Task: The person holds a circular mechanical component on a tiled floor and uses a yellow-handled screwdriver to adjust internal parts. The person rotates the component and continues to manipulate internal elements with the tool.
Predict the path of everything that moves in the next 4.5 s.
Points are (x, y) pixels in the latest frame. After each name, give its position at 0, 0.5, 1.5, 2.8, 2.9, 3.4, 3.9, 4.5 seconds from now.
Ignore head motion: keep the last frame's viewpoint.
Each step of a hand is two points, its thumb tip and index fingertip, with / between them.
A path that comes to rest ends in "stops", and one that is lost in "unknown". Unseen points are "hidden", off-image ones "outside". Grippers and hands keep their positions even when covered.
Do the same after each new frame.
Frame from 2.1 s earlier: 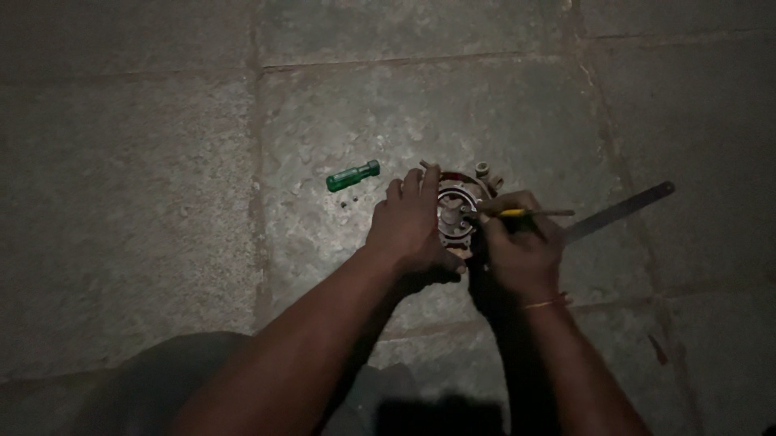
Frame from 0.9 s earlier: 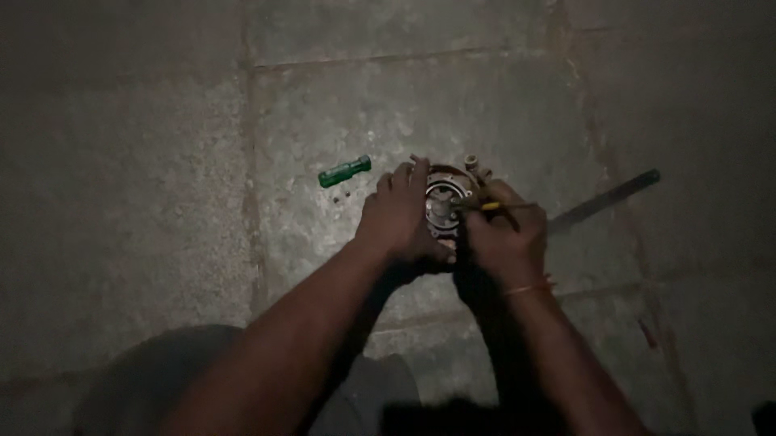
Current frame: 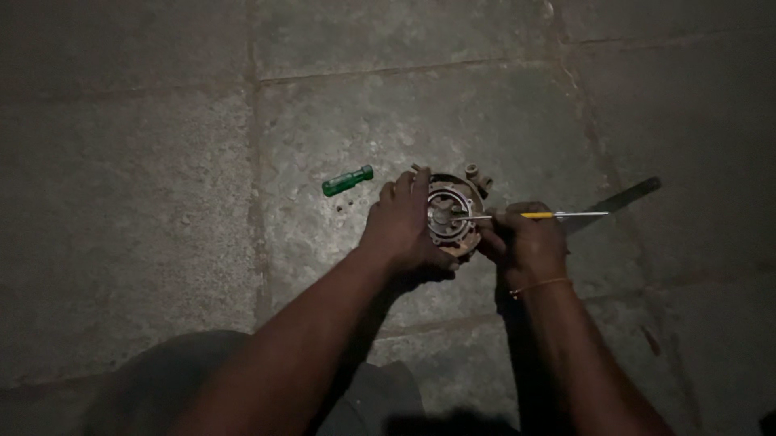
yellow-handled screwdriver: (537, 216) (534, 218) (517, 231) (523, 213) (517, 211) (482, 216) (509, 204) (491, 228)
right hand: (498, 212)/(510, 205) (494, 217)/(502, 210) (476, 225)/(483, 222) (486, 217)/(489, 211) (482, 211)/(484, 206) (460, 216)/(463, 207) (474, 208)/(474, 209) (459, 230)/(460, 226)

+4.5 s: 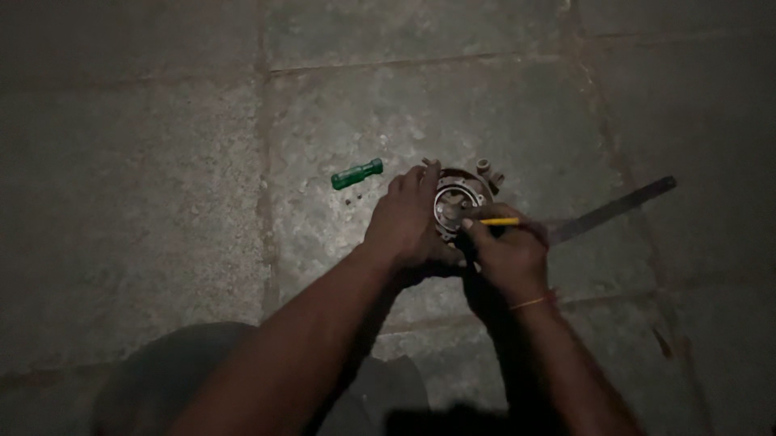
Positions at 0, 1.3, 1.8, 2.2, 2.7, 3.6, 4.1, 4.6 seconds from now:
yellow-handled screwdriver: (500, 222) (510, 233) (508, 243) (503, 244) (521, 231) (521, 220) (504, 220) (530, 213)
right hand: (467, 223)/(468, 219) (474, 230)/(472, 225) (469, 236)/(471, 231) (466, 232)/(466, 229) (479, 228)/(482, 224) (479, 218)/(484, 219) (472, 224)/(479, 221) (484, 212)/(487, 212)

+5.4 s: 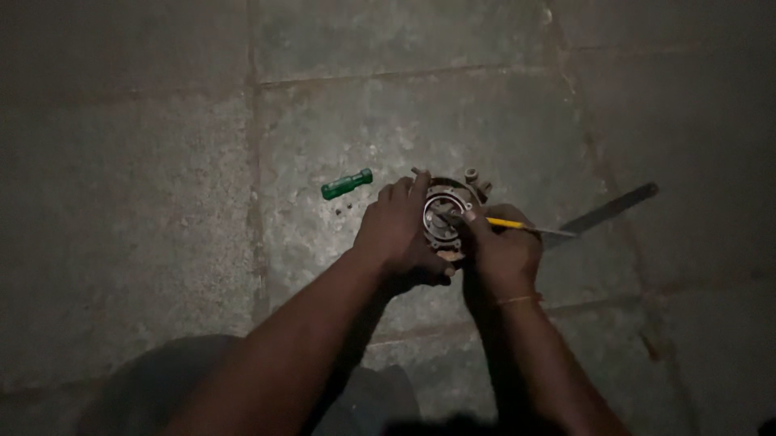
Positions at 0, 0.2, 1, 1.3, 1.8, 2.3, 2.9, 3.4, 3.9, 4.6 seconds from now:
yellow-handled screwdriver: (506, 223) (486, 213) (473, 232) (480, 221) (486, 209) (495, 208) (488, 225) (483, 221) (485, 248) (485, 258)
right hand: (463, 217)/(465, 216) (452, 207)/(457, 206) (446, 225)/(441, 215) (456, 214)/(451, 210) (452, 211)/(453, 208) (457, 209)/(455, 208) (457, 222)/(452, 213) (454, 222)/(454, 220) (453, 231)/(452, 227) (456, 243)/(455, 235)

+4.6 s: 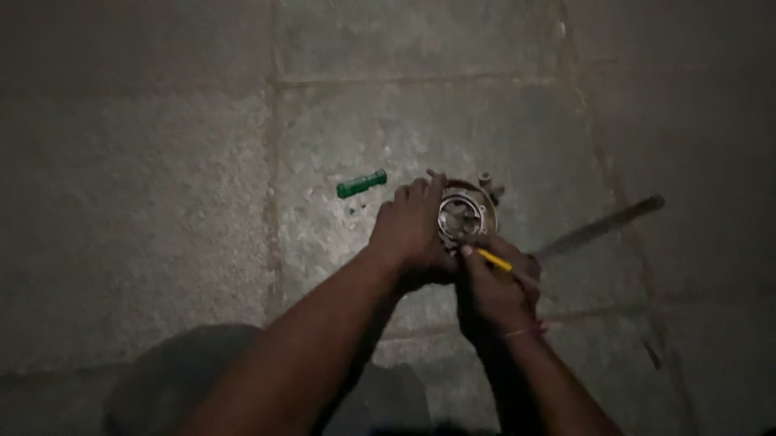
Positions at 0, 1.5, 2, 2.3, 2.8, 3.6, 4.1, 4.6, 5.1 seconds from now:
yellow-handled screwdriver: (495, 260) (537, 204) (530, 186) (517, 212) (545, 219) (544, 205) (631, 239) hidden hidden
steel ruler: (600, 228) (600, 228) (600, 228) (600, 228) (600, 228) (600, 228) (600, 228) (602, 233) (616, 229)
left hand: (456, 265)/(436, 172) (460, 271)/(437, 176) (459, 273)/(436, 175) (459, 272)/(437, 176) (460, 276)/(439, 175) (459, 274)/(438, 176) (460, 275)/(436, 176) (473, 270)/(435, 171) (450, 264)/(448, 161)
right hand: (467, 245)/(466, 237) (493, 212)/(491, 216) (483, 195)/(483, 204) (483, 216)/(485, 210) (500, 209)/(493, 216) (503, 209)/(505, 215) (592, 264)/(595, 275) (572, 256)/(568, 228) (563, 211)/(559, 194)

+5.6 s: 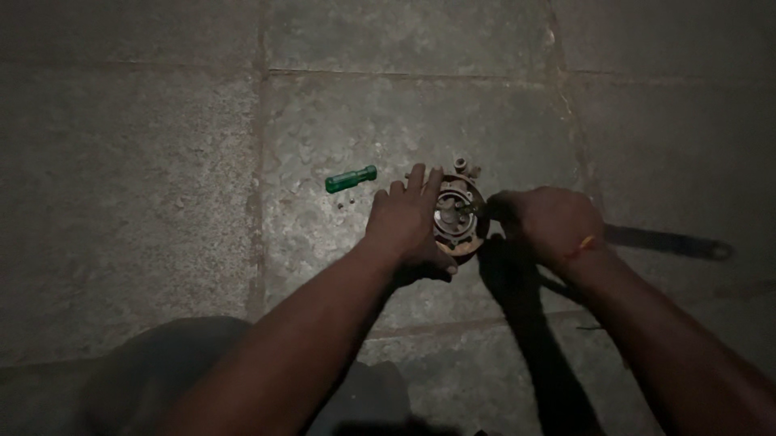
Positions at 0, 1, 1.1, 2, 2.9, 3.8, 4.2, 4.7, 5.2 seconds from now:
steel ruler: (600, 233) (585, 234) (594, 219) hidden hidden (601, 258) (590, 270) (577, 284) (578, 283)
left hand: (449, 273)/(435, 167) (449, 253)/(430, 172) (446, 257)/(429, 177) (454, 257)/(431, 173) (447, 247)/(422, 175) (453, 279)/(433, 175) (447, 281)/(425, 180) (453, 281)/(426, 177) (458, 281)/(426, 176)
right hand: (497, 230)/(490, 208) (475, 234)/(484, 227) (470, 252)/(494, 231) (463, 250)/(484, 241) (458, 232)/(478, 235) (470, 265)/(491, 254) (489, 261)/(502, 254) (469, 256)/(485, 254) (501, 245)/(512, 237)

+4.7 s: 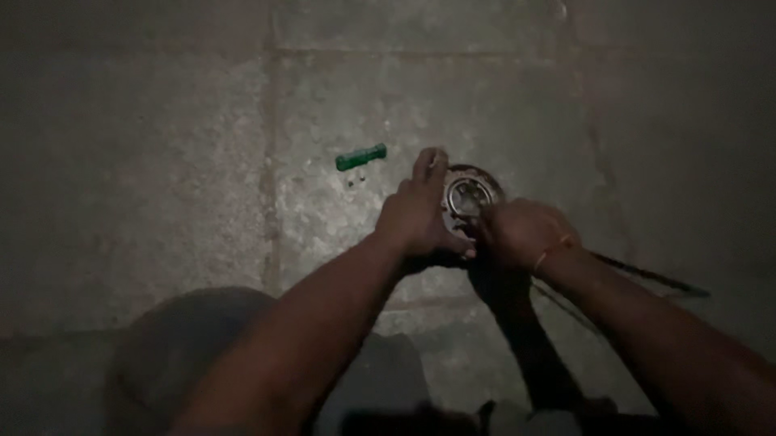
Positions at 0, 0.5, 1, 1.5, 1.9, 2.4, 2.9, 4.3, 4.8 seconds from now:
round metal mechanical component: (468, 202) (470, 201) (470, 200) (464, 202) (469, 203) (488, 198) (479, 198) (449, 193) (463, 194)
steel ruler: (594, 256) (593, 257) (630, 184) (609, 166) (621, 176) (645, 229) (618, 262) hidden (620, 218)
left hand: (467, 257)/(439, 154) (472, 257)/(440, 153) (470, 257)/(439, 153) (471, 256)/(438, 153) (468, 254)/(442, 155) (485, 243)/(477, 143) (493, 191)/(427, 141) (422, 153)/(407, 158) (452, 151)/(433, 154)
right hand: (482, 233)/(498, 232) (515, 222)/(526, 215) (504, 199)/(509, 184) (497, 214)/(507, 202) (501, 215)/(515, 203) (507, 219)/(525, 217) (504, 221)/(513, 212) (495, 213)/(506, 212) (499, 181)/(507, 184)

